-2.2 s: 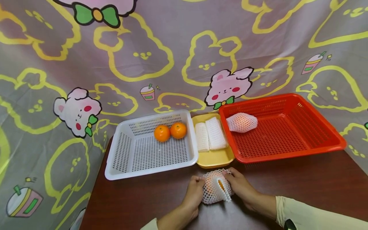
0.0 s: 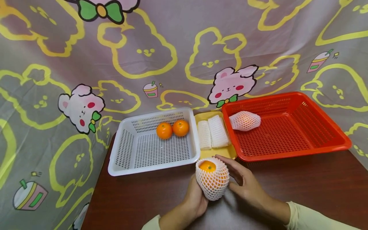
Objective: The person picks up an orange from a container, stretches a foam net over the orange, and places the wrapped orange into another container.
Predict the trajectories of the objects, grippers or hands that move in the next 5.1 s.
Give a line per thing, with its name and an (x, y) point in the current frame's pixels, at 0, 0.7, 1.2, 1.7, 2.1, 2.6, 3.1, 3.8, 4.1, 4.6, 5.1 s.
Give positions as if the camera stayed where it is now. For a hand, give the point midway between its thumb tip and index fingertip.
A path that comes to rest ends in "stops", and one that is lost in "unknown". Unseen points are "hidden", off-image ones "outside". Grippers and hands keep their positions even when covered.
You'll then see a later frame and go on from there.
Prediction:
orange: (213, 177) (221, 166) (218, 166) (220, 166) (222, 166) (246, 146) (273, 112) (271, 117) stops
white foam net: (213, 179) (221, 168) (218, 168) (220, 168) (223, 167) (247, 146) (271, 113) (269, 117) stops
left hand: (208, 163) (203, 160) (213, 166) (215, 169) (218, 168) (230, 160) (251, 163) (251, 159) (252, 159) (252, 159) (241, 151)
right hand: (222, 170) (222, 167) (220, 167) (222, 166) (224, 166) (246, 147) (274, 112) (273, 116) stops

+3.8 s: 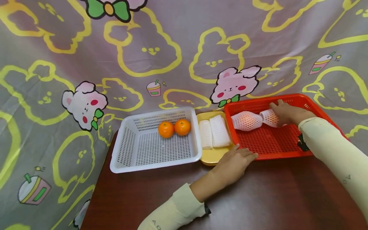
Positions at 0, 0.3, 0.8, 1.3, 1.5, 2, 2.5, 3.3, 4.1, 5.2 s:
orange: (182, 127) (182, 127) (182, 127) (182, 127) (182, 127) (182, 127) (181, 128) (180, 130) (194, 144) (219, 175)
left hand: (252, 159) (253, 158) (253, 158) (243, 150) (214, 142) (160, 158) (150, 164) (151, 162) (192, 145) (220, 177)
right hand: (274, 116) (274, 118) (273, 118) (273, 115) (266, 112) (199, 115) (180, 127) (179, 130) (193, 146) (221, 177)

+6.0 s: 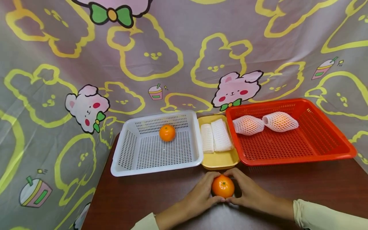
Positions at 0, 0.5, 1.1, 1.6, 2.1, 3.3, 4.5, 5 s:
white foam net: (207, 137) (207, 137) (207, 137) (207, 137) (207, 138) (214, 130) (220, 175) (219, 175)
left hand: (224, 187) (223, 189) (223, 190) (223, 190) (222, 191) (225, 190) (217, 169) (218, 167)
right hand: (225, 189) (224, 191) (221, 184) (209, 138) (208, 132) (216, 127) (223, 177) (223, 168)

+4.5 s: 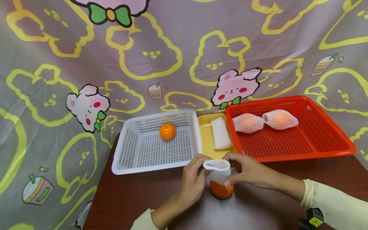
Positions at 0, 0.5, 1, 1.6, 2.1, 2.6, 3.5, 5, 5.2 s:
white foam net: (219, 172) (217, 172) (223, 172) (220, 170) (221, 165) (224, 173) (221, 186) (220, 184) (218, 181)
left hand: (215, 166) (217, 164) (217, 162) (217, 169) (214, 167) (214, 168) (209, 176) (213, 172) (213, 169)
right hand: (222, 174) (222, 166) (221, 169) (220, 165) (228, 160) unknown

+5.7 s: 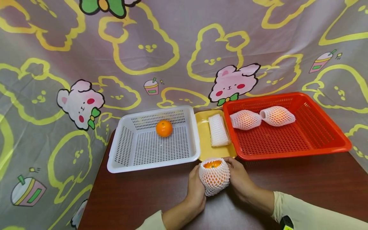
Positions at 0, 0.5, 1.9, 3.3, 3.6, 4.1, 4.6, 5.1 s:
orange: (214, 175) (210, 170) (217, 167) (250, 136) stops
white foam net: (214, 177) (210, 172) (217, 168) (248, 136) stops
left hand: (206, 164) (203, 158) (212, 167) (252, 155) (250, 156) (251, 156) (251, 156) (244, 152)
right hand: (219, 162) (217, 167) (219, 166) (252, 135) stops

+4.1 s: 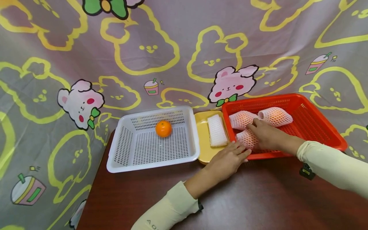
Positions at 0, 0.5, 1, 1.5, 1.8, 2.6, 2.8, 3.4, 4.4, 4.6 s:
orange: (163, 129) (163, 129) (163, 129) (163, 129) (163, 129) (159, 132) (157, 134) (151, 132) (199, 138) (208, 142)
left hand: (250, 155) (250, 155) (243, 152) (192, 153) (156, 156) (142, 164) (142, 164) (142, 159) (197, 139) (206, 142)
right hand: (250, 139) (250, 137) (250, 137) (237, 129) (202, 122) (158, 130) (154, 135) (150, 135) (200, 137) (210, 140)

